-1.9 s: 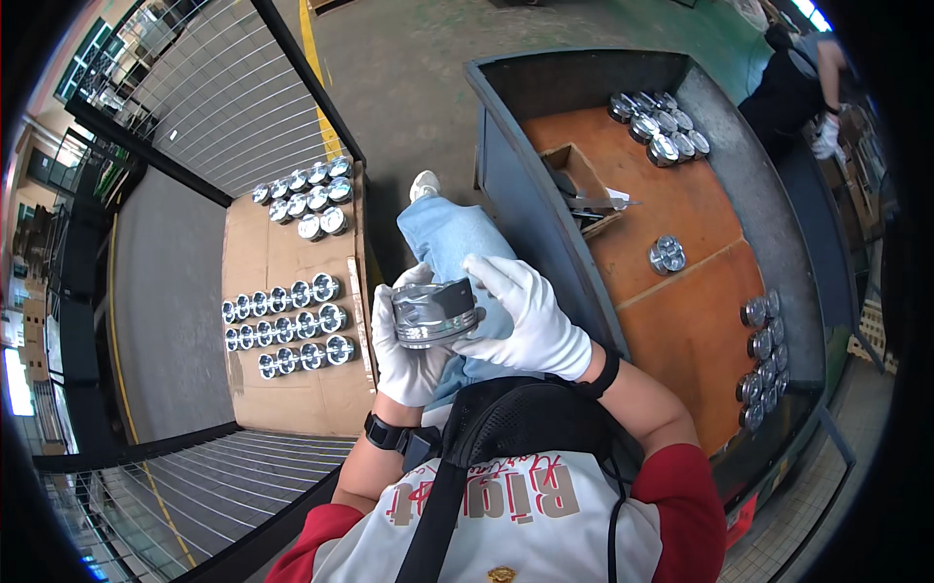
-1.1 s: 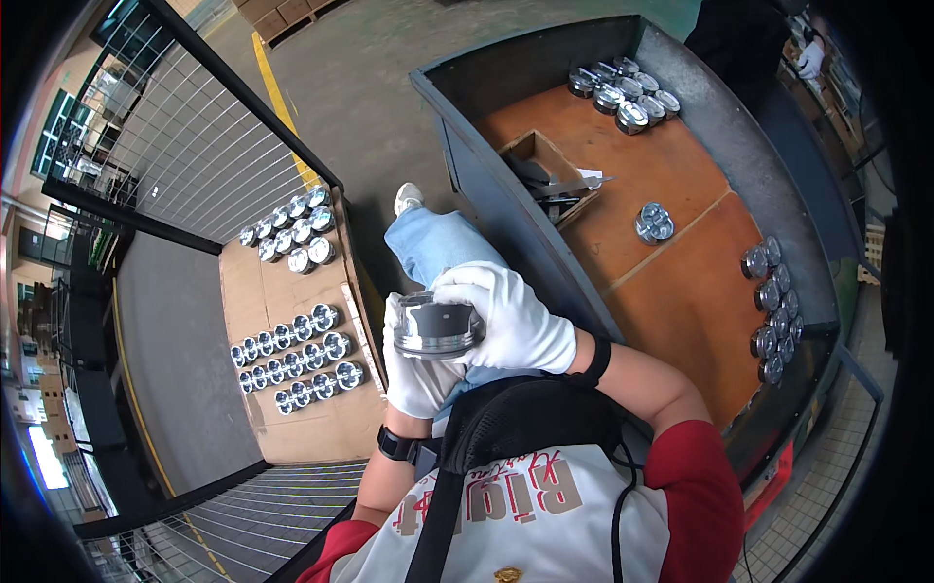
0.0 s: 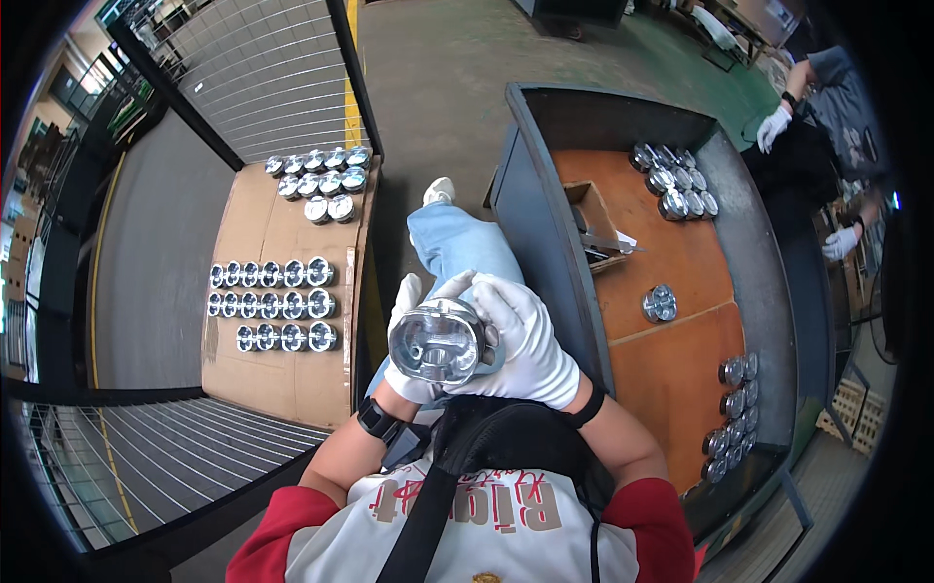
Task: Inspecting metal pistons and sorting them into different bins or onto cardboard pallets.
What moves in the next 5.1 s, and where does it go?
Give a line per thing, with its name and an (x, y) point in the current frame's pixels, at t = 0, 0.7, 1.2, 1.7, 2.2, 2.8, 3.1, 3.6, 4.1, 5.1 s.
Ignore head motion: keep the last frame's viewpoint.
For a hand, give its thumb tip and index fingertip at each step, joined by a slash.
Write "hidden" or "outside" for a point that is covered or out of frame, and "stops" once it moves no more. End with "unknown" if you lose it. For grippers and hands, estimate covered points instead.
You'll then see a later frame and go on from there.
shiny metal piston: (439, 344) (455, 316) (465, 314) (466, 311) (456, 305) (450, 295) (465, 303) (444, 315) (488, 291) (389, 309)
left hand: (402, 280)/(470, 271) (418, 281)/(464, 272) (408, 281)/(459, 277) (409, 282)/(468, 279) (403, 276)/(471, 280) (409, 285)/(428, 261) (431, 292)/(437, 265) (391, 324)/(423, 271) (440, 290)/(457, 264) (363, 288)/(388, 282)
right hand: (450, 382)/(475, 289) (474, 348)/(477, 295) (483, 338)/(491, 299) (483, 339)/(497, 288) (472, 360)/(501, 279) (470, 347)/(484, 310) (465, 347)/(488, 328) (460, 359)/(491, 296) (514, 294)/(503, 287) (585, 198)/(591, 198)

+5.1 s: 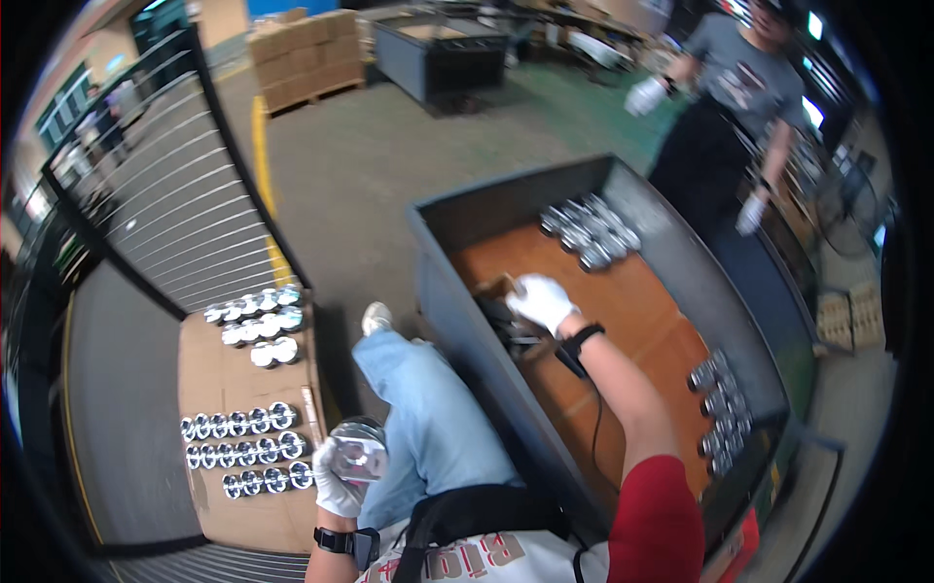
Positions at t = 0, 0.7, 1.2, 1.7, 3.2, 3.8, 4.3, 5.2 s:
shiny metal piston: (358, 452) (362, 446) (384, 449) (389, 475) (379, 451) (368, 453) (362, 455) (374, 463)
dark gray sanding pad: hidden (529, 266) (457, 407) (440, 455) (423, 451) (399, 452) (402, 445) (395, 436)
left hand: (329, 440)/(350, 428) (338, 429)/(352, 423) (356, 421)/(375, 418) (358, 444)/(379, 434) (388, 434)/(385, 437) (373, 440)/(365, 436) (361, 438)/(362, 431) (342, 441)/(360, 426)
right hand: (511, 298)/(518, 293) (530, 258)/(526, 249) (428, 410)/(427, 399) (400, 468)/(407, 448) (393, 459)/(401, 440) (381, 459)/(389, 448) (378, 457)/(382, 438) (388, 458)/(384, 438)

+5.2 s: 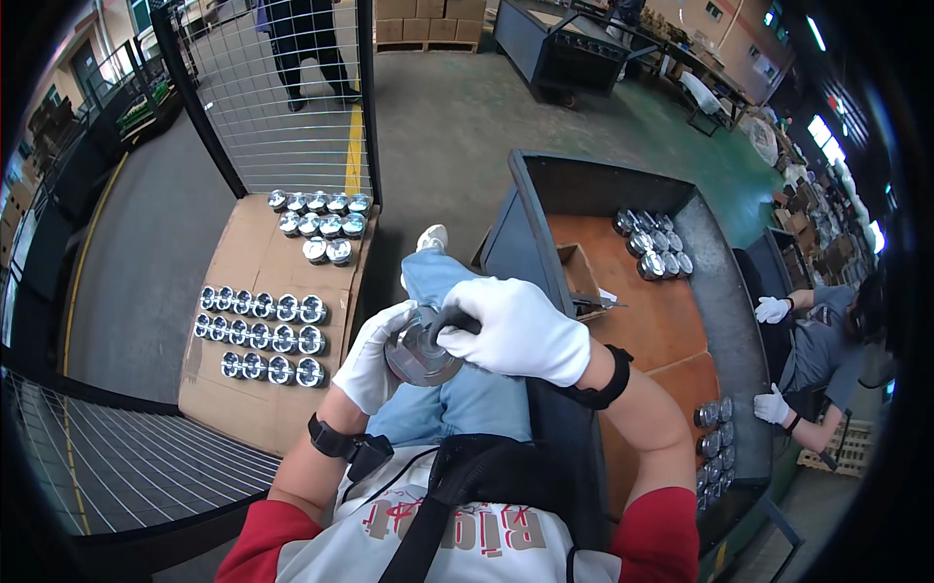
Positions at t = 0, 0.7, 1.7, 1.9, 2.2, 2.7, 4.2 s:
shiny metal piston: (423, 347) (438, 363) (416, 334) (418, 334) (412, 334) (415, 338) (455, 300)
dark gray sanding pad: (455, 324) (456, 349) (605, 253) (628, 254) (581, 264) (570, 257) hidden
left hand: (402, 311)/(421, 306) (432, 323)/(448, 327) (380, 301)/(410, 298) (377, 300)/(408, 300) (369, 295)/(408, 295) (389, 298)/(415, 298) (399, 267)/(449, 270)
right hand: (449, 336)/(451, 316) (454, 356)/(456, 343) (597, 232)/(588, 223) (634, 244)/(636, 228) (578, 276)/(589, 255) (587, 264)/(603, 253) (454, 347)/(462, 295)

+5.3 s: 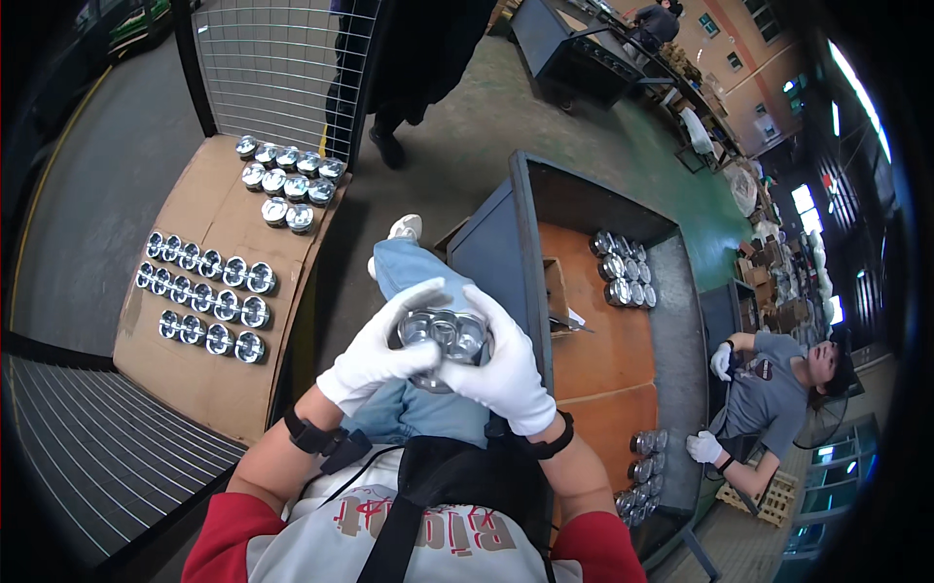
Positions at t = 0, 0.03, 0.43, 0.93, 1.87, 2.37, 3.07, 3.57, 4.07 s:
shiny metal piston: (439, 344) (443, 341) (373, 302) (354, 307) (257, 373) (244, 388) hidden hidden hidden
left hand: (411, 319)/(440, 287) (429, 335)/(442, 292) (362, 282)/(397, 282) (353, 294)/(383, 284) (252, 360)/(256, 362) (258, 397)/(231, 388) (305, 302)/(314, 300) (333, 293)/(334, 288) (433, 346)/(456, 315)
right hand: (434, 362)/(464, 292) (437, 354)/(461, 295) (494, 304)/(489, 279) (392, 335)/(393, 297) (549, 361)/(573, 335) (539, 366)/(557, 357) (509, 367)/(539, 371) (504, 387)/(523, 362) (507, 512)/(518, 507)

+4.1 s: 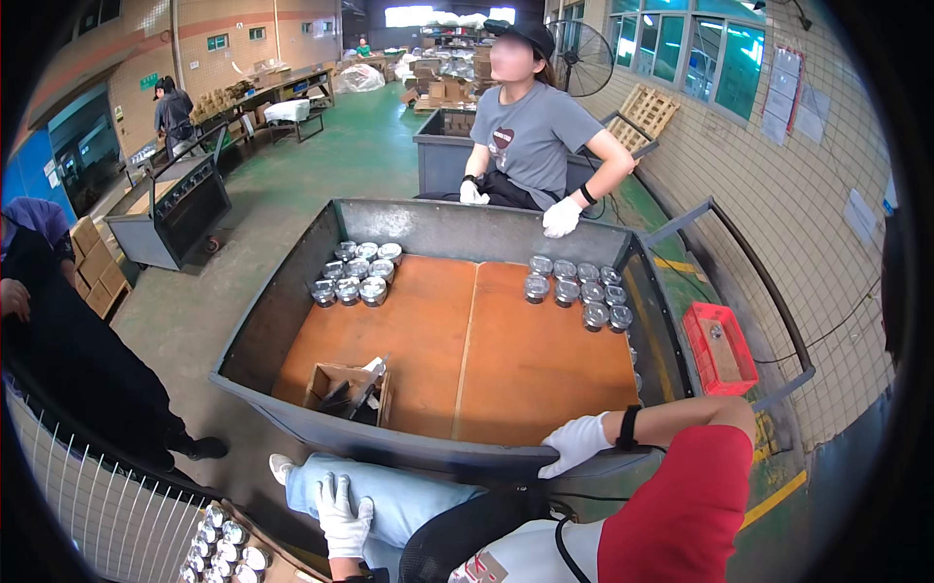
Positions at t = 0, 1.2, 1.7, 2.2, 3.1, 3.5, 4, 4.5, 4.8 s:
left hand: (368, 504)/(344, 479) (392, 551)/(370, 528) (428, 553)/(411, 535) (411, 536)/(418, 533) (356, 540)/(352, 525) (392, 558)/(384, 565) outside unknown
right hand: (544, 478)/(550, 455) (578, 483)/(565, 471) (580, 471)/(564, 469) (538, 469)/(548, 455) (489, 441)/(475, 429) (441, 417)/(423, 414) (454, 474)/(443, 479) (414, 491)/(412, 505) (483, 457)/(474, 479)

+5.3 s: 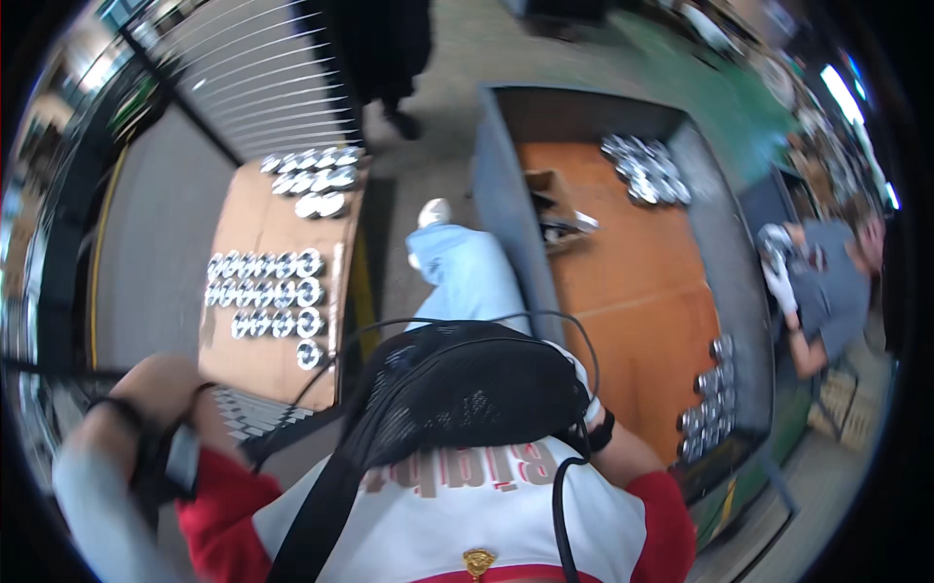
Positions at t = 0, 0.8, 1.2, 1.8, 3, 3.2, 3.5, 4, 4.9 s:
shiny metal piston: (708, 349) (708, 349) (708, 349) (708, 349) (708, 349) (605, 327) (600, 312) (471, 241) (380, 239)
right hand: (543, 360)/(511, 356) (557, 336)/(549, 322) (521, 330)/(513, 318) (492, 346)/(484, 341) (597, 361)/(623, 356) (592, 326)/(619, 325) (590, 314)/(620, 303) (473, 272)/(503, 196) (369, 246)/(355, 214)

